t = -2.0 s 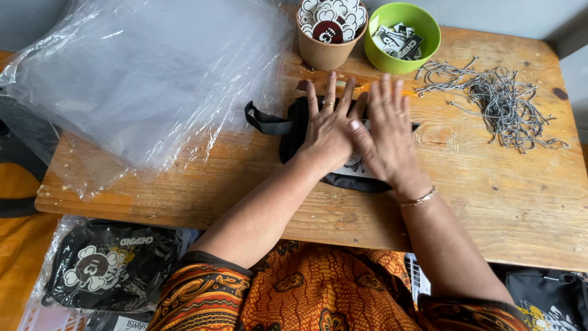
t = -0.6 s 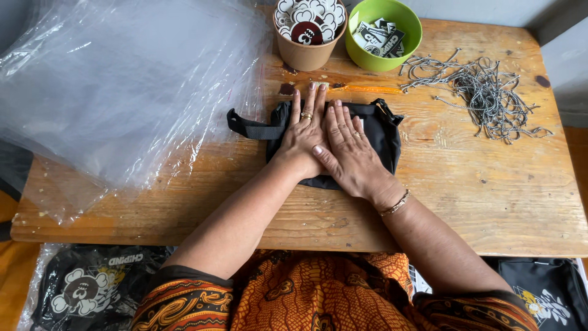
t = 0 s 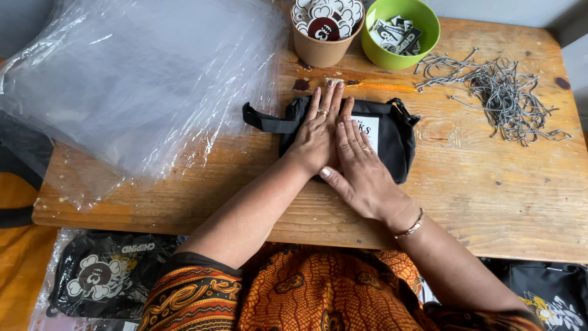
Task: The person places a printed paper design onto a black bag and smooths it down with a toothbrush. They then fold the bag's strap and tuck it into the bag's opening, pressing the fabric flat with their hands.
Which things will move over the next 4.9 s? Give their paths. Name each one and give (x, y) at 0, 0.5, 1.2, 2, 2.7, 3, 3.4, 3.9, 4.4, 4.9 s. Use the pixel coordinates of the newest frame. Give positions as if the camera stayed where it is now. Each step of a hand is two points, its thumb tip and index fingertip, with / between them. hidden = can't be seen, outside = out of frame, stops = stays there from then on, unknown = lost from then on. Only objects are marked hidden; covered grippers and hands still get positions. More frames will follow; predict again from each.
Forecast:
black pouch with white printed design: (348, 141) (348, 141) (348, 141) (348, 141) (354, 135) (355, 138) (352, 141) (363, 150) stops
left hand: (358, 144)/(351, 98) (354, 133)/(352, 100) (354, 140)/(357, 103) (385, 168)/(366, 123) (359, 143)/(339, 119) (357, 149)/(343, 112) (360, 154)/(331, 111) (353, 166)/(345, 122) (349, 161)/(347, 118) (360, 158)/(356, 101)
right hand: (314, 171)/(337, 125) (349, 162)/(375, 126) (326, 165)/(349, 124) (353, 172)/(360, 123) (355, 161)/(359, 130) (355, 158)/(366, 118) (365, 150)/(378, 117) (356, 153)/(353, 119) (345, 150)/(355, 119) (368, 142)/(366, 117)

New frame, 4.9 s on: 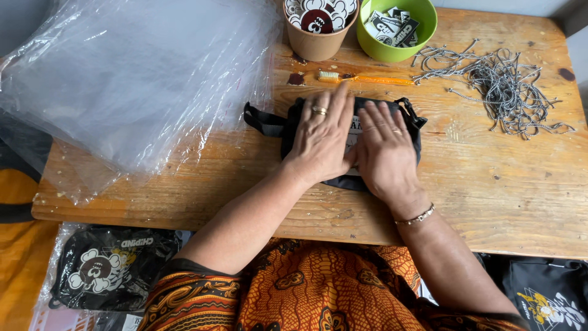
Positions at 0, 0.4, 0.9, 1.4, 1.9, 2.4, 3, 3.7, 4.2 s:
black pouch with white printed design: (352, 143) (350, 147) (351, 148) (349, 148) (349, 148) (350, 148) (353, 147) (368, 151) (371, 159)
left hand: (353, 153)/(348, 95) (361, 152)/(347, 112) (363, 154)/(355, 112) (361, 152)/(355, 112) (357, 154)/(339, 108) (352, 111)/(331, 78) (341, 109)/(323, 97) (336, 135)/(322, 133) (329, 132)/(323, 129)
right hand: (360, 136)/(358, 111) (362, 135)/(373, 109) (352, 170)/(383, 129) (342, 177)/(367, 140) (340, 118)/(344, 94) (365, 117)/(365, 101) (359, 106)/(364, 85) (358, 95)/(362, 98) (350, 137)/(360, 113)

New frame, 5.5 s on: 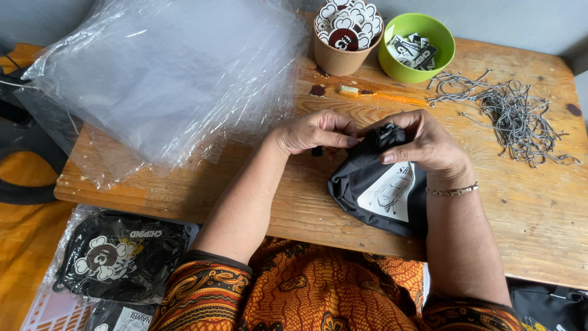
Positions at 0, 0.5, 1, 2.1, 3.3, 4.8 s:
left hand: (355, 145)/(358, 144) (360, 136)/(364, 132) (367, 130)/(376, 128) (361, 128)/(352, 124) (365, 142)/(361, 128) (351, 141)/(352, 133)
right hand: (373, 167)/(371, 143) (373, 152)/(376, 133) (364, 134)/(369, 115) (376, 130)/(373, 114) (365, 141)/(371, 136) (375, 147)/(383, 147)

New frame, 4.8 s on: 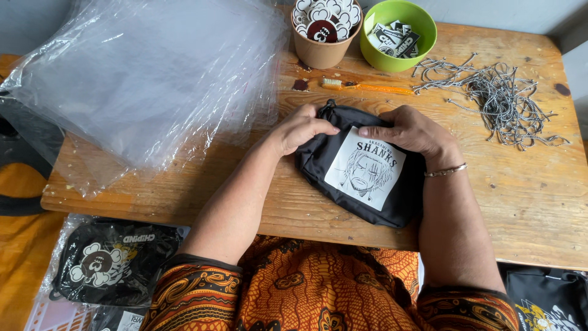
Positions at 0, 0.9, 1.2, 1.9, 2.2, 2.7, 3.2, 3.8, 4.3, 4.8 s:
black pouch with white printed design: (363, 165) (349, 159) (346, 160) (348, 159) (348, 160) (350, 161) (349, 165) (350, 167) (349, 167) (344, 148)
left hand: (334, 134)/(336, 126) (343, 146)/(349, 108) (358, 151)/(353, 109) (393, 130)/(381, 123) (388, 138)/(381, 127) (390, 142)/(386, 129) (390, 144)/(389, 113) (386, 145)/(388, 117) (390, 138)/(386, 120) (372, 111)/(365, 109)
right hand: (359, 139)/(368, 139) (350, 127)/(351, 108) (420, 107)/(417, 105) (398, 125)/(393, 112) (395, 130)/(391, 118) (384, 132)/(380, 123) (397, 134)/(388, 125) (395, 133)/(384, 127) (396, 151)/(398, 135) (399, 107)/(410, 97)

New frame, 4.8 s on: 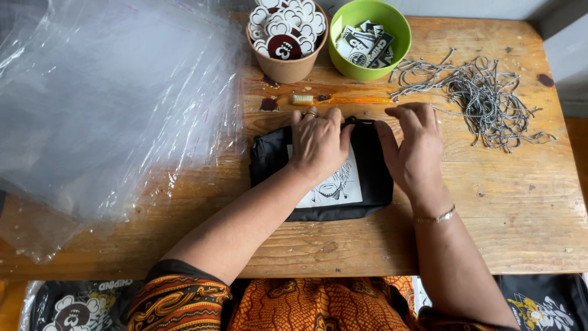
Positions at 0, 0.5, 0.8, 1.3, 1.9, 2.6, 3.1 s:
left hand: (348, 127)/(341, 125) (347, 126)/(338, 122) (340, 139)/(334, 125) (343, 127)/(333, 135) (364, 138)/(364, 119) (366, 150)/(361, 108) (360, 145)/(362, 114)
right hand: (376, 123)/(387, 111) (321, 187)/(349, 151) (319, 190)/(349, 150) (319, 192)/(349, 149) (318, 192)/(350, 148) (315, 184)/(340, 134) (366, 200)/(391, 217)

